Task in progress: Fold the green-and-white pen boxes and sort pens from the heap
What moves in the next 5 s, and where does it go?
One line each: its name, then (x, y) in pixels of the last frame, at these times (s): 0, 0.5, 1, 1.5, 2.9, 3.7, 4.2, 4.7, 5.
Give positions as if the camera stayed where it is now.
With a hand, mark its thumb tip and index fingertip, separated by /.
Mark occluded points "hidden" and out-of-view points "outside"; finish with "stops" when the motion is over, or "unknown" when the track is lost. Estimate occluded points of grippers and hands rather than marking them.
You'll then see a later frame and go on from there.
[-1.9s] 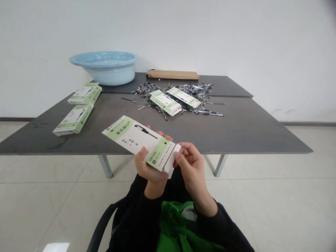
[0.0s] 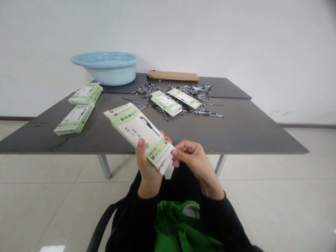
green-and-white pen box: (140, 132) (139, 138) (132, 138) (133, 140) (116, 116) (81, 113) (63, 111) stops
left hand: (140, 140)/(158, 136) (141, 142)/(158, 136) (138, 144)/(152, 136) (137, 144)/(154, 138) (127, 137)/(118, 125) unknown
right hand: (169, 155)/(173, 155) (172, 149)/(179, 137) (167, 167)/(171, 143) (163, 166)/(169, 147) (132, 142)/(133, 143) (134, 147)/(128, 149) (137, 143)/(133, 142) (166, 111)/(174, 102) (169, 114)/(175, 103)

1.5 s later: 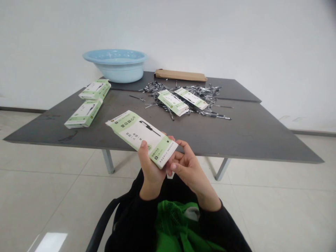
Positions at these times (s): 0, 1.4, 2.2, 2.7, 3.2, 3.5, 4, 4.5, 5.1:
green-and-white pen box: (142, 137) (126, 112) (92, 107) (74, 104) stops
green-and-white pen box: (173, 102) (173, 102) (173, 102) (173, 102) (170, 100) (170, 102) (163, 93) (165, 115) (166, 121)
left hand: (145, 140)/(161, 136) (134, 133)/(126, 121) unknown
right hand: (169, 164)/(175, 146) (139, 139)/(139, 139) (139, 144)/(133, 145) (143, 140)/(139, 138) (172, 109)/(181, 101) (175, 113)/(182, 101) (171, 114)/(180, 94) (183, 130)/(175, 122) (180, 142)/(169, 138)

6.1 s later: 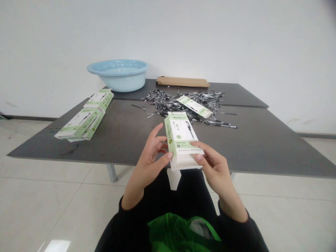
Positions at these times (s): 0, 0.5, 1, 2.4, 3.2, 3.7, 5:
green-and-white pen box: (183, 139) (182, 139) (181, 145) (182, 144) (176, 150) (179, 150) (185, 149)
left hand: (172, 152)/(163, 127) (172, 161)/(175, 138) (172, 160)/(173, 145) (169, 159)/(170, 140) (162, 175)/(171, 170) (159, 171)/(164, 174) (166, 165)/(169, 172)
right hand: (194, 156)/(190, 147) (190, 162)/(187, 151) (187, 165)/(184, 156) (180, 170)/(177, 162) (185, 170)/(181, 164) (184, 170)/(181, 164) (189, 171)/(187, 165)

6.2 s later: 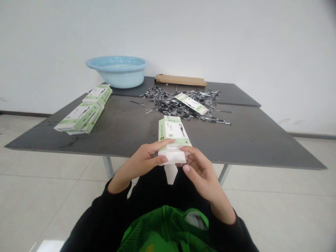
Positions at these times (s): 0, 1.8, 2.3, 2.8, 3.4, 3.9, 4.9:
green-and-white pen box: (174, 137) (147, 141) (152, 139) (157, 137) (168, 99) (177, 99) (177, 98)
left hand: (169, 156)/(174, 142) (131, 130)/(151, 130) unknown

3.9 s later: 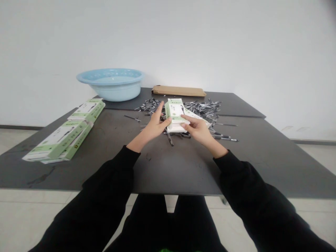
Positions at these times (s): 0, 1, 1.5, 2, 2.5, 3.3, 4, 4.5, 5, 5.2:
green-and-white pen box: (176, 115) (177, 115) (176, 115) (177, 111) (177, 107) (175, 107) (159, 119) (153, 122) (156, 122) (156, 123)
left hand: (171, 118)/(166, 108) (172, 125)/(174, 117) (172, 130)/(176, 117) (175, 133)/(177, 114) (175, 127)/(176, 114) (180, 132)/(174, 116) (152, 107)/(168, 110) (146, 109)/(159, 113) (151, 112)/(162, 114) (151, 112)/(163, 115)
right hand: (180, 124)/(179, 117) (183, 128)/(179, 119) (185, 129)/(179, 119) (185, 127)/(179, 116) (181, 130)/(179, 114) (179, 129)/(178, 113) (170, 141)/(165, 124) (169, 144)/(167, 133) (169, 143)/(161, 139) (168, 143)/(160, 138)

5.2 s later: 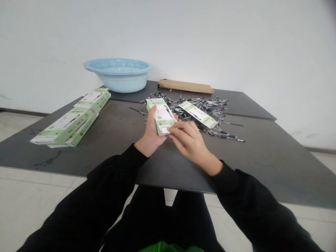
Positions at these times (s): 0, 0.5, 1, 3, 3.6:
green-and-white pen box: (162, 115) (162, 116) (164, 113) (61, 93) (109, 123)
left hand: (158, 104)/(169, 108) (156, 103)/(169, 106) (159, 104)/(173, 107) (44, 92)/(53, 94) (104, 122)/(102, 118)
right hand: (173, 137)/(165, 132) (175, 137)/(167, 133) (176, 137)/(173, 136) (188, 161)/(178, 159) (174, 190)/(162, 197)

